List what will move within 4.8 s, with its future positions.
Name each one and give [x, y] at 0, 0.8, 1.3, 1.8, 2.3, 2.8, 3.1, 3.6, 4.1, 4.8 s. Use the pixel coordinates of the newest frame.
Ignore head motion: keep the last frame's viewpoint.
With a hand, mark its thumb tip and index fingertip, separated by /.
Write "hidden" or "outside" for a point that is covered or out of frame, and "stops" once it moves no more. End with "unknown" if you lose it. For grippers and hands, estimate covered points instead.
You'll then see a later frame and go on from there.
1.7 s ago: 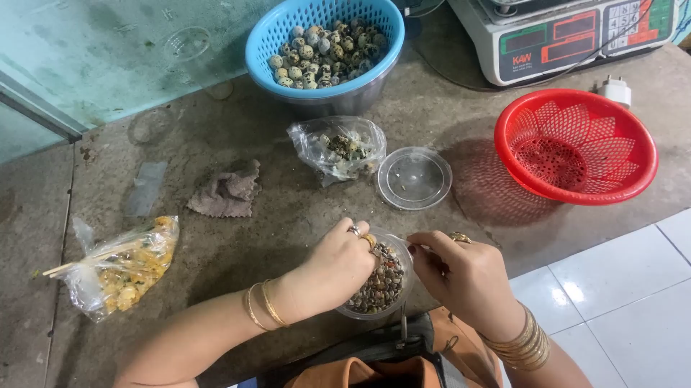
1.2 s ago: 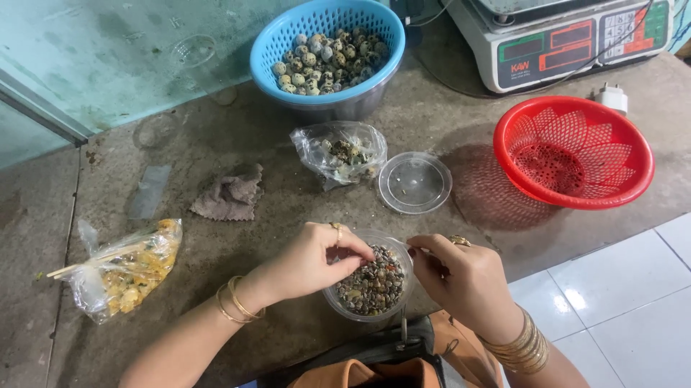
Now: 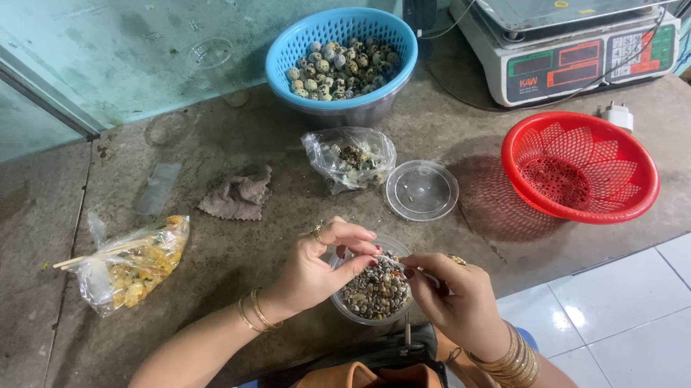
small white plastic pick: [394, 261] [392, 267] [390, 274] [390, 280] [393, 278] [396, 272] [392, 276] [388, 286] stops
tiny snail shell: [376, 257] [379, 259] [379, 267] [379, 277] [383, 276] [379, 271] [379, 274] [379, 280] stops
left hand: [372, 262]/[373, 239] [375, 265]/[375, 250] [371, 271]/[378, 259] [374, 280]/[364, 257] [375, 283]/[364, 263] [374, 276]/[365, 256] [374, 276]/[375, 268] [373, 284]/[366, 264] [370, 283]/[365, 262] [375, 280]/[384, 274]
right hand: [411, 273]/[407, 268] [408, 278]/[403, 277] [404, 283]/[394, 281] [403, 283]/[391, 294] [405, 283]/[393, 293] [412, 284]/[405, 277] [409, 289]/[402, 281] [397, 290]/[389, 303] [401, 290]/[390, 298] [408, 292]/[400, 281]

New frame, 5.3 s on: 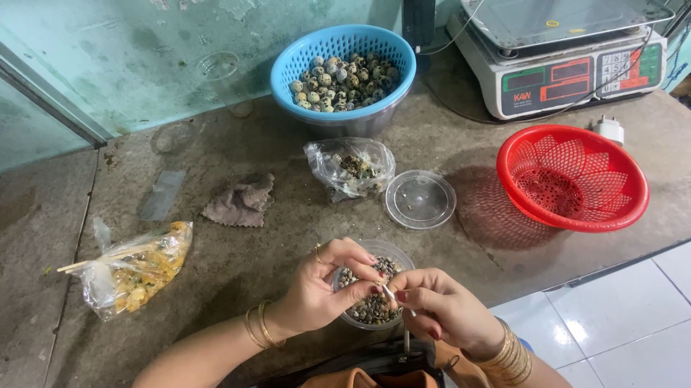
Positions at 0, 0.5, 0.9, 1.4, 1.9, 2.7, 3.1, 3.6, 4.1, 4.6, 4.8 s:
small white plastic pick: [389, 292] [393, 292] [395, 286] [391, 288] [389, 294] [391, 289] [395, 285] [394, 288] [397, 291] [404, 349] [404, 340]
tiny snail shell: [380, 283] [381, 287] [378, 282] [379, 282] [383, 287] [378, 286] [379, 283] [380, 285] [380, 284] [363, 232] hidden
left hand: [375, 287]/[370, 264] [374, 289]/[375, 269] [373, 289]/[374, 268] [377, 285]/[378, 276] [379, 290]/[380, 280] [374, 289]/[375, 268] [375, 288]/[377, 265] [378, 290]/[382, 267] [375, 288]/[379, 266] [363, 233]/[366, 222] [351, 174]/[353, 168]
right hand: [398, 296]/[391, 308] [403, 295]/[393, 303] [410, 294]/[400, 293] [409, 297]/[399, 294] [397, 297]/[392, 308] [413, 296]/[397, 292] [414, 293]/[407, 286] [415, 298]/[404, 289] [417, 300]/[408, 291] [426, 344]/[411, 358] outside/[435, 383]

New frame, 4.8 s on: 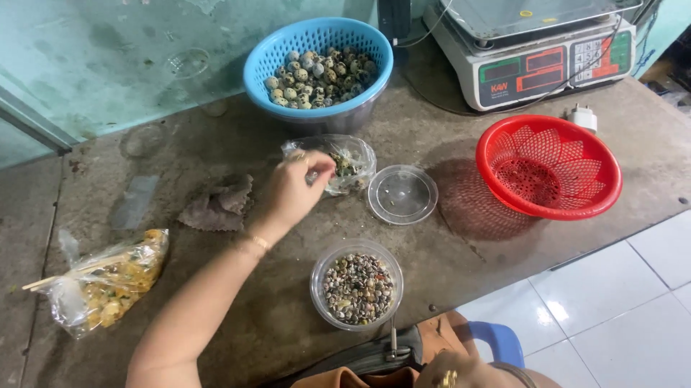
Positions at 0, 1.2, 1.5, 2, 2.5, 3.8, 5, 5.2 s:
small white plastic pick: [390, 342] [393, 292] [397, 280] [380, 275] [376, 278] [378, 294] stops
tiny snail shell: hidden hidden hidden [359, 267] [359, 273] [364, 291] stops
left hand: [330, 172]/[333, 165] [352, 275]/[349, 283] [347, 273]/[351, 286] [358, 274]/[357, 267] [357, 279]/[357, 271] [361, 296]/[362, 290] stops
right hand: outside/[424, 378] [414, 294]/[404, 290] [419, 285]/[406, 280] [399, 287]/[388, 281] [395, 289]/[386, 286] [389, 295]/[382, 310] stops

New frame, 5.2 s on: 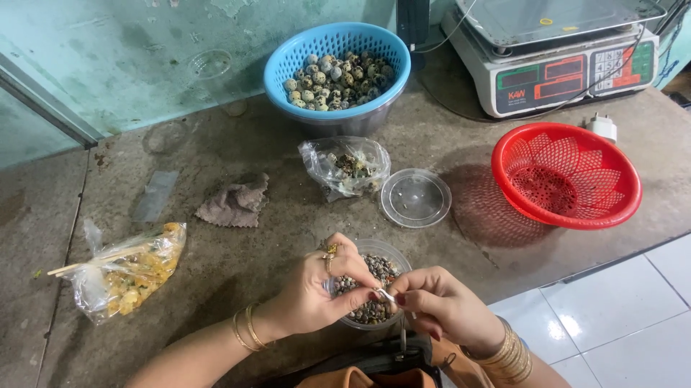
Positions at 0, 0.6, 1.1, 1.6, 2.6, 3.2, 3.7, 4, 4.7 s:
small white plastic pick: [388, 295] [388, 283] [392, 282] [390, 285] [381, 279] [395, 270] [389, 277] [389, 279] [387, 294]
tiny snail shell: [377, 291] [375, 283] [375, 284] [378, 286] [375, 291] [374, 292] [370, 277] [369, 277] [374, 289]
left hand: [375, 294]/[377, 289] [376, 288]/[374, 286] [373, 289]/[374, 284] [381, 295]/[380, 288] [373, 296]/[374, 290] [373, 296]/[372, 290] [366, 281]/[367, 272] [366, 282]/[365, 274] [371, 292]/[370, 287]
right hand: [396, 298]/[391, 315] [409, 288]/[399, 280] [417, 286]/[407, 277] [401, 292]/[396, 297] [405, 276]/[394, 267] [415, 277]/[407, 268] [411, 284]/[402, 278] [409, 287]/[398, 281] [398, 294]/[390, 305]

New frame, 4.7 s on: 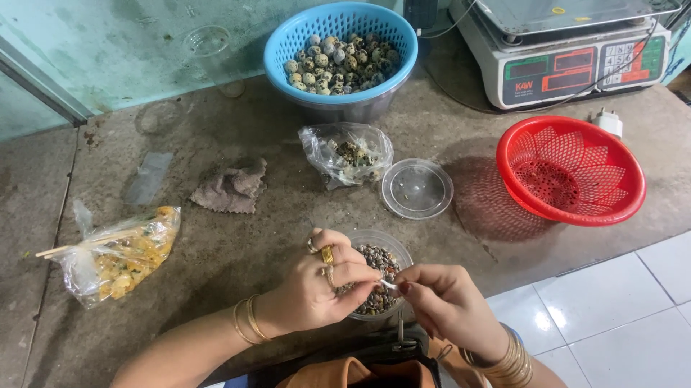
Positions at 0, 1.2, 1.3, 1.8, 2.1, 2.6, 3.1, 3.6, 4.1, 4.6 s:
small white plastic pick: [389, 285] [413, 383] [417, 379] [432, 365] [412, 287] [407, 283] [401, 272] [393, 269] [392, 271] [390, 275]
tiny snail shell: [379, 280] [355, 192] hidden hidden hidden hidden hidden hidden hidden hidden
left hand: [375, 283]/[374, 278] [354, 192]/[354, 189] [345, 152]/[346, 150] [328, 159]/[340, 135] [362, 257]/[368, 258] [361, 258]/[357, 265] [369, 261]/[364, 260] [376, 264]/[369, 262] [378, 263]/[369, 265] [374, 273]/[371, 264]
right hand: [401, 285]/[392, 296] [425, 359]/[415, 379] [439, 383]/outside [452, 347]/[441, 364] [432, 290]/[422, 288] [425, 288]/[416, 284] [420, 282]/[411, 278] [413, 283]/[404, 280] [409, 280]/[400, 279] [404, 278]/[397, 294]

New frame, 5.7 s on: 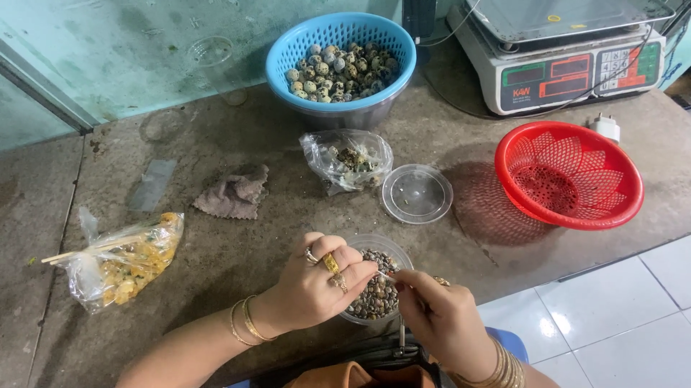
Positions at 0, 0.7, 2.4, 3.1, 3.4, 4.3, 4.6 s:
small white plastic pick: [387, 277] [389, 282] [408, 297] [411, 281] [409, 276] stops
left hand: [373, 269]/[371, 267] [375, 286]/[374, 280] outside [355, 153]/[347, 159] [343, 168]/[356, 149] [369, 273]/[360, 278] [359, 272]/[363, 270]
right hand: [405, 289]/[395, 281] [402, 281]/[397, 298] [427, 297]/[416, 304] [426, 282]/[417, 291] [427, 279]/[417, 287] [426, 279]/[417, 284] [428, 279]/[417, 279]

